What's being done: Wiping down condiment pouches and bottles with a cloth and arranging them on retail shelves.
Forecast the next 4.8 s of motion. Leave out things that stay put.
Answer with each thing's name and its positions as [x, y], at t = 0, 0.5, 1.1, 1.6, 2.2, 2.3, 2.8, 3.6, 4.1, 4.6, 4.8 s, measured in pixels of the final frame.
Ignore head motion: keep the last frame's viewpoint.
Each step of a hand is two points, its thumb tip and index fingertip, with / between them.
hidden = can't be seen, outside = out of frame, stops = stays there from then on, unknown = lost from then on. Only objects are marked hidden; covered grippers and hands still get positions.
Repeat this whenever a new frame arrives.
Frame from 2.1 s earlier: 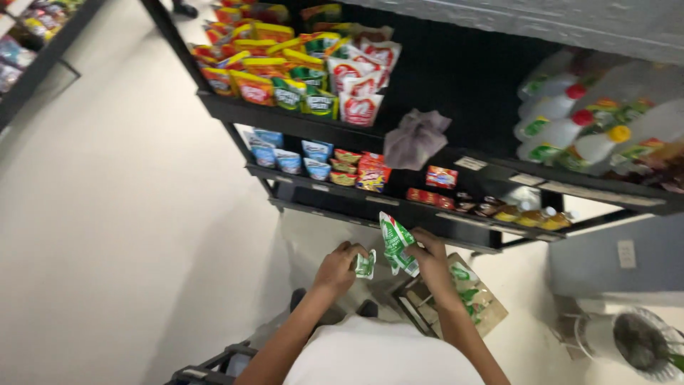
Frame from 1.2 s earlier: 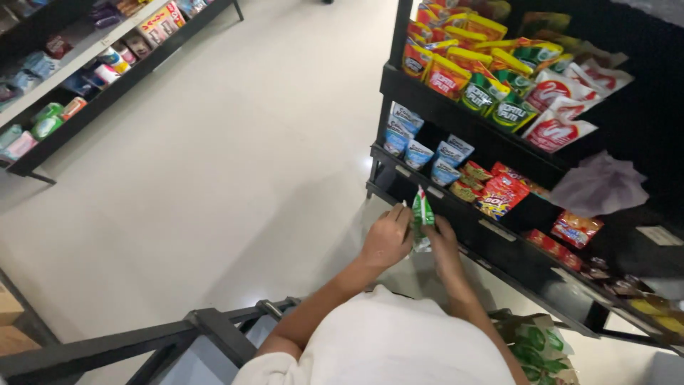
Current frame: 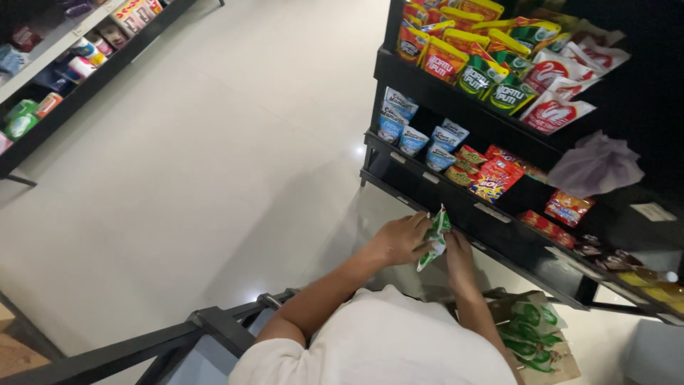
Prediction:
green and white swan pouch: [437, 235] [464, 254] [485, 250] [534, 311] [554, 369] [566, 379] outside outside outside stops
green and white swan pouch: [427, 252] [437, 226] [476, 252] [544, 305] [571, 346] [582, 351] [678, 376] outside [633, 381] [610, 366] [618, 374]
left hand: [434, 242]/[430, 224] [424, 223]/[423, 218] [460, 243]/[458, 238] [519, 300]/[516, 291] [544, 338]/[540, 336] [552, 341]/[546, 337] [610, 354]/[615, 352] [621, 374]/[636, 373] [600, 381]/[619, 378] [578, 364]/[593, 363] [579, 360]/[593, 359]
right hand: [446, 228]/[452, 226] [469, 242]/[471, 239] [491, 253]/[491, 238] [542, 314]/[544, 304] [557, 375]/[563, 374] outside outside [643, 383]/[636, 374] [592, 373]/outside [575, 370]/[588, 369] [581, 381]/[591, 379]

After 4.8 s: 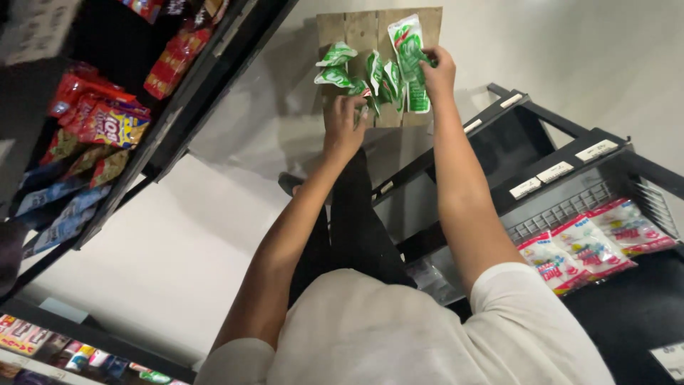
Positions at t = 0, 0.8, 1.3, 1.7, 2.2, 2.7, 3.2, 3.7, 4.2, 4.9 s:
green and white swan pouch: [359, 93] [172, 285] [85, 382] outside outside outside outside outside outside outside
green and white swan pouch: [407, 43] [357, 159] hidden hidden hidden hidden hidden hidden hidden hidden
left hand: [363, 117]/[364, 101] [222, 213]/[228, 205] [132, 288]/[138, 278] [93, 340]/[107, 313] outside/[92, 380] outside outside outside outside outside
right hand: [422, 65]/[423, 51] [249, 194]/[240, 188] [67, 198]/[49, 180] outside outside outside outside outside outside outside

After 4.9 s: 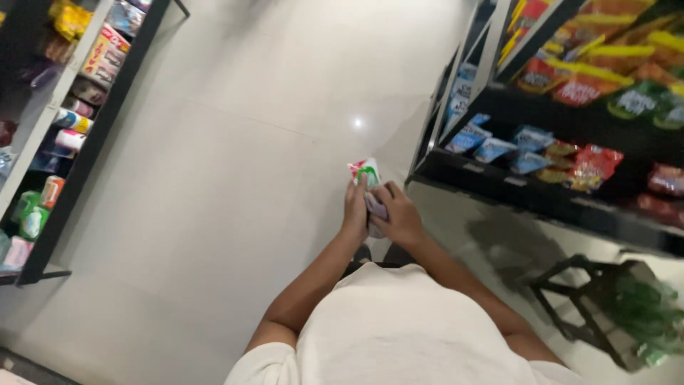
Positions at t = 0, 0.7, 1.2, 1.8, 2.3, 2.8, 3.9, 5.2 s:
purple-grey cloth: [376, 209] [380, 192] [378, 196] [395, 228] [398, 215] [413, 175] [644, 223] outside
green and white swan pouch: [366, 180] [344, 201] [353, 197] [362, 188] [372, 183] [397, 198] [622, 191] outside
left hand: [361, 177]/[364, 177] [329, 183]/[334, 186] [336, 185]/[336, 180] [352, 180]/[367, 178] [366, 178]/[374, 176] [389, 205]/[383, 186] [579, 230]/[584, 238] outside
right hand: [370, 222]/[372, 193] [380, 190]/[387, 172] [351, 205]/[373, 181] [379, 246]/[383, 211] [381, 224]/[388, 199] [405, 201]/[417, 184] [598, 227]/[637, 196] outside

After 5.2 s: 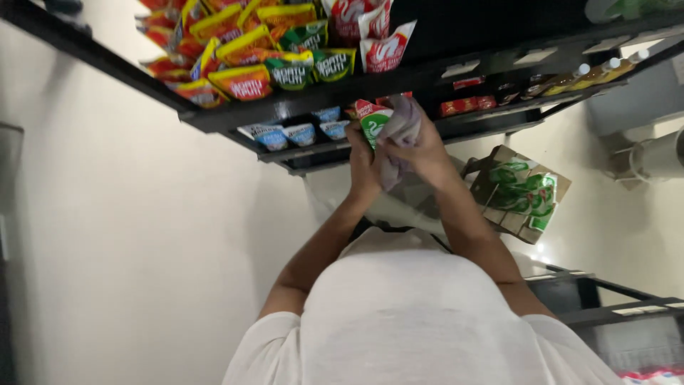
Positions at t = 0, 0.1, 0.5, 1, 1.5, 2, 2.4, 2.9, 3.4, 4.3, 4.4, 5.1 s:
purple-grey cloth: [400, 137] [403, 136] [484, 87] outside outside [495, 25] [496, 160] [526, 196] [533, 181] [513, 197] [529, 195] [571, 125]
green and white swan pouch: [374, 125] [382, 122] [429, 92] outside outside outside stops
green and white swan pouch: hidden hidden hidden hidden hidden hidden hidden [539, 165] [539, 165] [530, 183] [551, 185] [504, 138]
left hand: [381, 137]/[369, 121] [385, 128]/[373, 114] [434, 106]/[410, 82] [448, 21]/outside [412, 29]/[407, 3] [442, 45]/[441, 19] [474, 155]/[488, 143] [491, 177]/[487, 171] [516, 164]/[521, 159] [522, 182]/[519, 180] [528, 178]/[522, 178] [516, 125]/[507, 127]
right hand: [375, 149]/[391, 101] [390, 142]/[401, 104] [473, 72]/[490, 58] outside outside [488, 21]/outside [497, 151]/[514, 147] [528, 186]/[550, 191] [534, 179]/[543, 177] [514, 194]/[522, 194] [526, 195]/[538, 192] [562, 125]/[595, 107]

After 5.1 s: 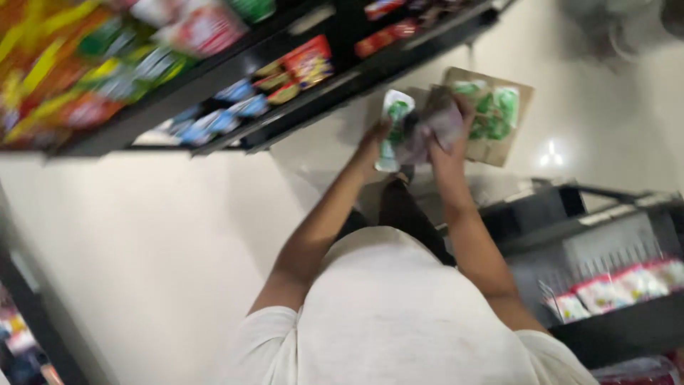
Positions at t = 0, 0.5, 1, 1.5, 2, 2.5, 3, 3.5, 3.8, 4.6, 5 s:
purple-grey cloth: [433, 126] [259, 161] [222, 221] [237, 243] [199, 248] [193, 219] [214, 240] [205, 263] [178, 209] [228, 200] [217, 226]
green and white swan pouch: [393, 130] [272, 227] [191, 230] [174, 247] [136, 265] [178, 265] [189, 257] [185, 234] [202, 258] [214, 259] [205, 258]
left hand: [393, 120]/[396, 114] [231, 209]/[256, 208] [159, 240]/[208, 238] [139, 261]/[145, 248] [132, 292]/[112, 270] [134, 288]/[140, 249] [153, 274]/[177, 247] [173, 257]/[191, 234] [183, 269]/[174, 253] [194, 270]/[200, 256] [185, 268]/[196, 256]
right hand: [422, 128]/[456, 97] [267, 166]/[250, 130] [218, 219]/[197, 198] [214, 258]/[218, 232] [170, 259]/[168, 221] [187, 230]/[175, 201] [214, 248]/[196, 226] [204, 268]/[182, 246] [175, 216]/[158, 186] [204, 193]/[213, 178] [199, 233]/[194, 210]

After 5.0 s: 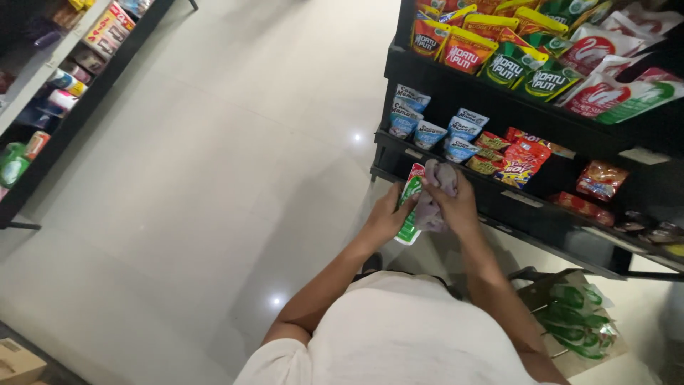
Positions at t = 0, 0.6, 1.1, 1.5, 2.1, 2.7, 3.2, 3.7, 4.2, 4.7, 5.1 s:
purple-grey cloth: [435, 195] [422, 178] [454, 135] [470, 179] [626, 208] outside outside [648, 89] outside [621, 281] [588, 353]
green and white swan pouch: [410, 203] [402, 203] [415, 183] [433, 145] [591, 146] outside outside [637, 86] [673, 90] stops
left hand: [420, 196]/[410, 196] [413, 203]/[404, 185] [411, 186]/[402, 169] [429, 156]/[421, 148] [589, 144]/[566, 131] [651, 140]/[656, 122] [645, 32]/[655, 31] [635, 54]/[638, 53] outside [624, 265]/[636, 262] [584, 313]/[583, 309]
right hand: [422, 186]/[433, 171] [409, 193]/[413, 159] [444, 131]/[453, 117] [455, 195]/[469, 164] [626, 200]/[609, 198] outside outside [653, 88]/[660, 69] outside [630, 282]/[631, 286] [604, 349]/[613, 374]

